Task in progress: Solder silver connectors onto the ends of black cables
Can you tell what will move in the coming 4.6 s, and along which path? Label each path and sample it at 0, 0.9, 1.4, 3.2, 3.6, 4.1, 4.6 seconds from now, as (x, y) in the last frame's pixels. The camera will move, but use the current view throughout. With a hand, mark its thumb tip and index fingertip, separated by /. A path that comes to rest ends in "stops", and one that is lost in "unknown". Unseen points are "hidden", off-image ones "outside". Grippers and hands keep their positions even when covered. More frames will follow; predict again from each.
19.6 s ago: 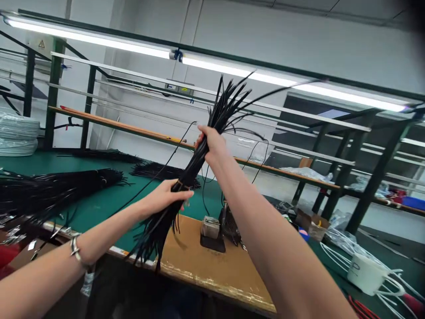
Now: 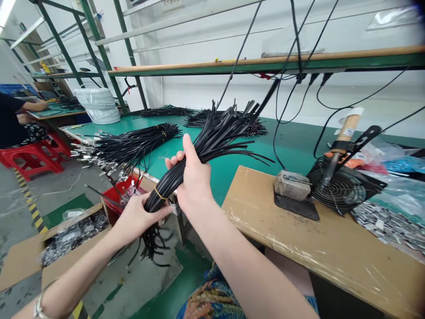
bundle of black cables with a yellow rubber band: (164, 189) (173, 179) (172, 185) (170, 174) (167, 191) (147, 211) (140, 217)
left hand: (169, 206)/(168, 202) (165, 212)/(163, 204) (158, 217)/(173, 237) (167, 206)/(162, 201) (163, 226)/(155, 235) (165, 230)/(157, 224) (155, 227)/(159, 232)
right hand: (185, 134)/(186, 150) (189, 131)/(193, 145) (191, 135)/(188, 142) (181, 119)/(186, 134) (196, 119)/(201, 134) (135, 172)/(144, 194) (122, 211)/(115, 202)

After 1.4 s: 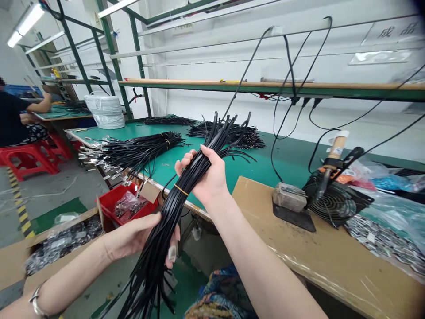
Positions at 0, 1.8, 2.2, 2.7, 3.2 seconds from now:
bundle of black cables with a yellow rubber band: (181, 191) (177, 180) (174, 197) (155, 215) (151, 220)
left hand: (167, 221)/(178, 242) (171, 212)/(166, 207) (166, 232)/(157, 242) (170, 236)/(160, 229) (162, 231)/(164, 237)
right hand: (200, 146)/(199, 153) (192, 132)/(197, 145) (206, 133)/(210, 146) (151, 177)/(155, 198) (144, 211)/(133, 203)

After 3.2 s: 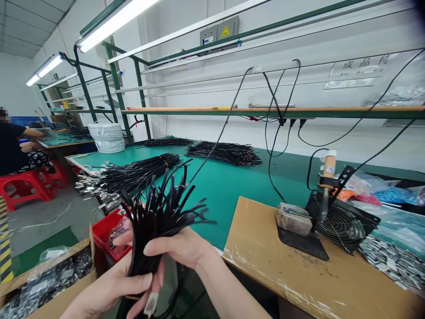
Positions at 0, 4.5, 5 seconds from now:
bundle of black cables with a yellow rubber band: (144, 261) (164, 243) (149, 241)
left hand: (157, 272)/(159, 278) (175, 247)/(167, 243) (156, 241)/(153, 260)
right hand: (135, 256)/(125, 245) (168, 209)/(171, 227) (152, 260)/(159, 233)

